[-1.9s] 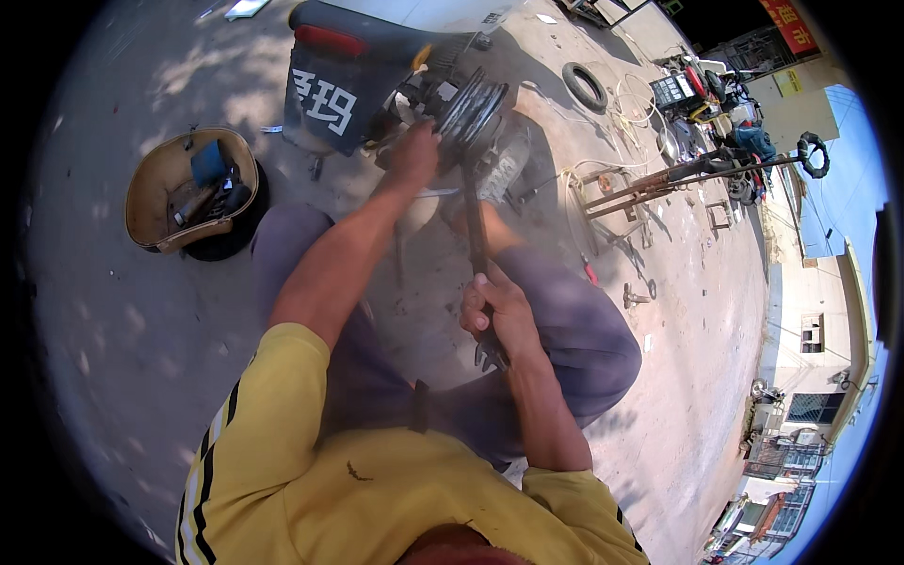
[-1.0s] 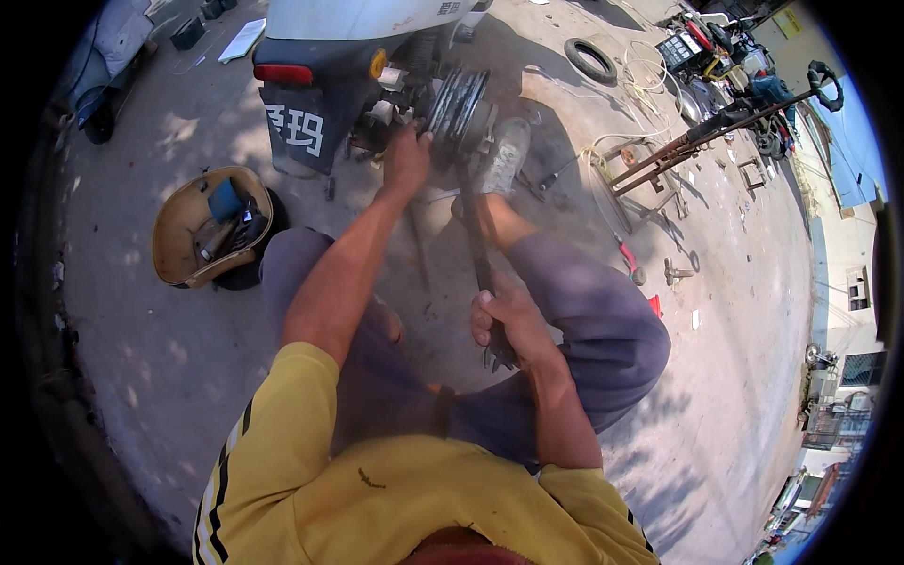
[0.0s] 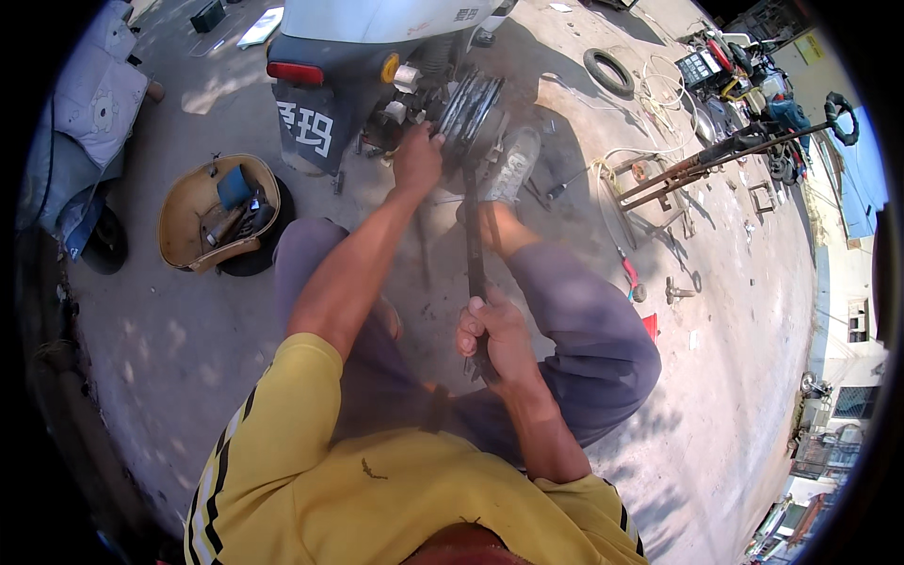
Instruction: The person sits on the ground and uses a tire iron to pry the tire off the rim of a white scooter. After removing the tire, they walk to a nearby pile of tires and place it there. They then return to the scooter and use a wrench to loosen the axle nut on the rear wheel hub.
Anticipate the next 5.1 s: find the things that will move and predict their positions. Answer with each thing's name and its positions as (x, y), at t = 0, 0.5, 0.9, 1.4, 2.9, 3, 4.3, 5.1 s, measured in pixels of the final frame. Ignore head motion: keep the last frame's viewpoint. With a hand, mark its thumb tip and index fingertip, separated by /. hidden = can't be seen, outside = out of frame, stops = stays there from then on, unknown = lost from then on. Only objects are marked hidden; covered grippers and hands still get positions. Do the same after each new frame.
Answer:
long flat metal tire iron: (475, 263) (500, 268) (495, 266) (481, 268) (492, 267) (492, 268) (468, 270) (471, 263)
right hand: (466, 300)/(459, 279) (504, 307)/(495, 283) (498, 307)/(492, 284) (481, 308)/(478, 285) (496, 310)/(492, 285) (496, 309)/(491, 284) (465, 308)/(462, 280) (470, 303)/(465, 283)

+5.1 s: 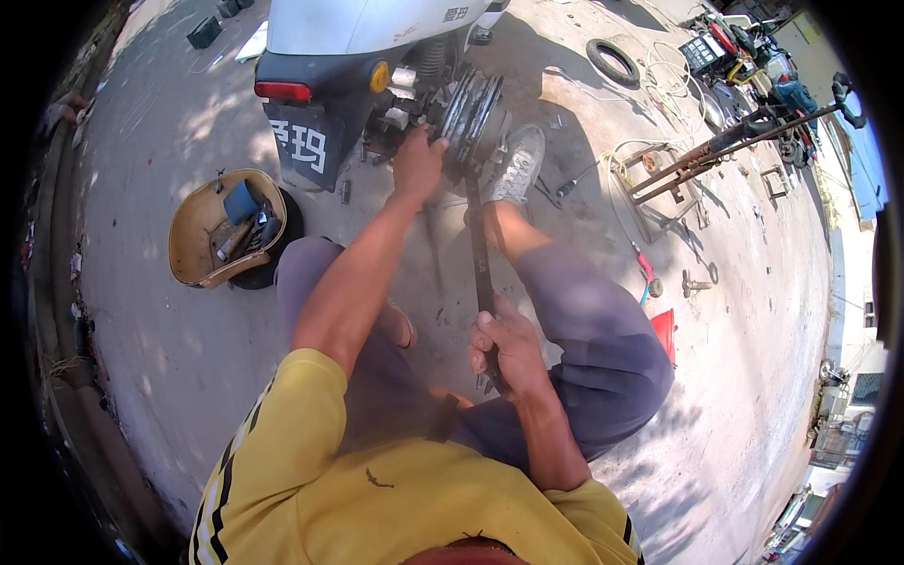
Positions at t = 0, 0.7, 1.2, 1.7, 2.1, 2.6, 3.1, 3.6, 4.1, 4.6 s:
long flat metal tire iron: (482, 271) (503, 273) (499, 269) (477, 273) (475, 279) (476, 272) (498, 276) (511, 281) (471, 278) (450, 274)
left hand: (444, 140)/(427, 128) (443, 145)/(428, 133) (449, 146)/(432, 131) (447, 145)/(428, 131) (445, 146)/(427, 132) (439, 145)/(426, 130) (450, 148)/(436, 132) (468, 151)/(451, 134) (443, 150)/(426, 135) (442, 151)/(430, 137)
right hand: (481, 313)/(477, 291) (508, 313)/(502, 294) (508, 314)/(503, 293) (475, 318)/(474, 295) (470, 319)/(471, 295) (475, 315)/(475, 290) (500, 321)/(498, 298) (507, 323)/(508, 299) (463, 319)/(465, 291) (452, 311)/(453, 286)

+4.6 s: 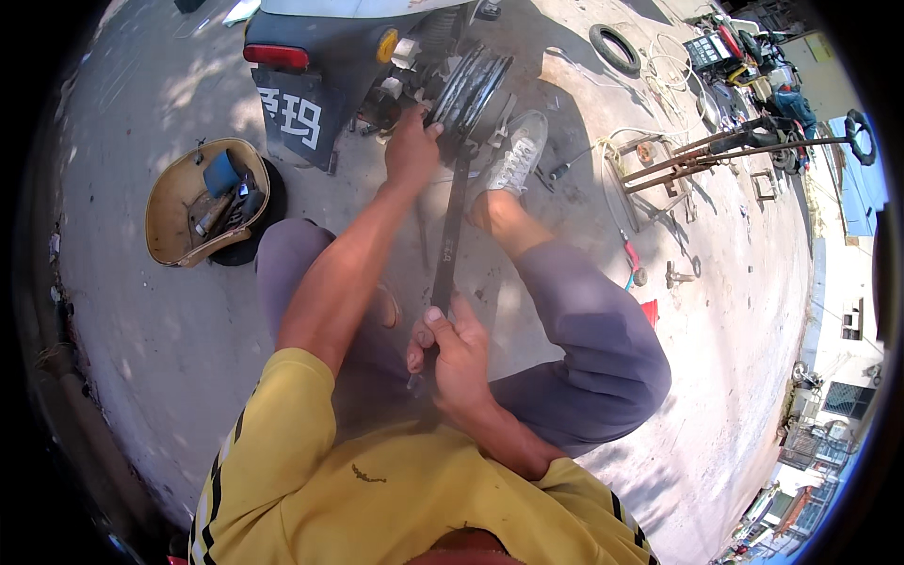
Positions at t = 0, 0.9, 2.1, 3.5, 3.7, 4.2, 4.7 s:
long flat metal tire iron: (446, 260) (492, 267) (445, 251) (452, 256) (464, 260) (474, 259) (474, 259)
left hand: (439, 125)/(427, 109) (455, 135)/(419, 102) (432, 112)/(409, 100) (427, 134)/(417, 114) (441, 133)/(420, 109) (446, 130)/(427, 105) (446, 130)/(431, 105)
right hand: (448, 300)/(448, 272) (494, 314)/(491, 283) (464, 340)/(456, 304) (463, 330)/(464, 300) (467, 325)/(472, 295) (474, 319)/(477, 288) (469, 321)/(479, 288)

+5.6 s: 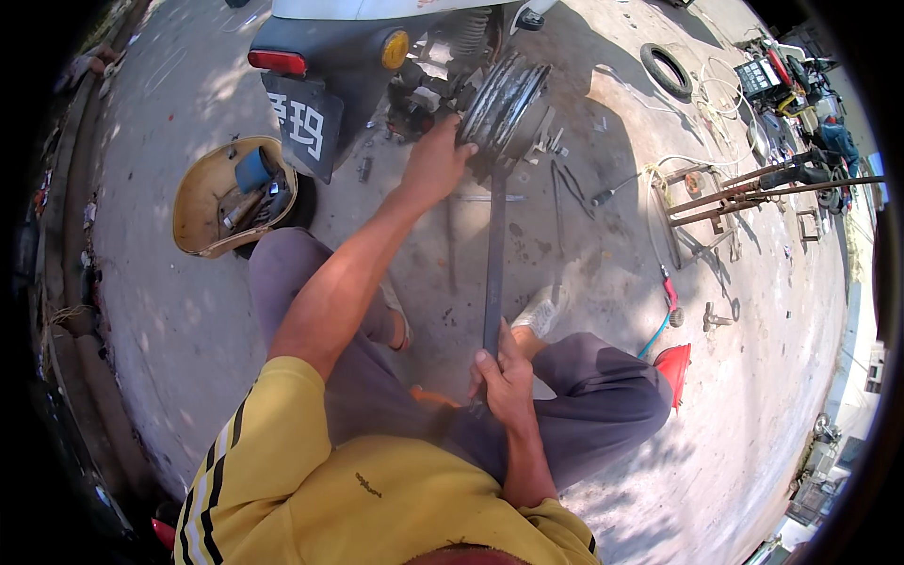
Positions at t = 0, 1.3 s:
long flat metal tire iron: (494, 282) (475, 289)
right hand: (480, 350)/(494, 315) (461, 353)/(470, 317)

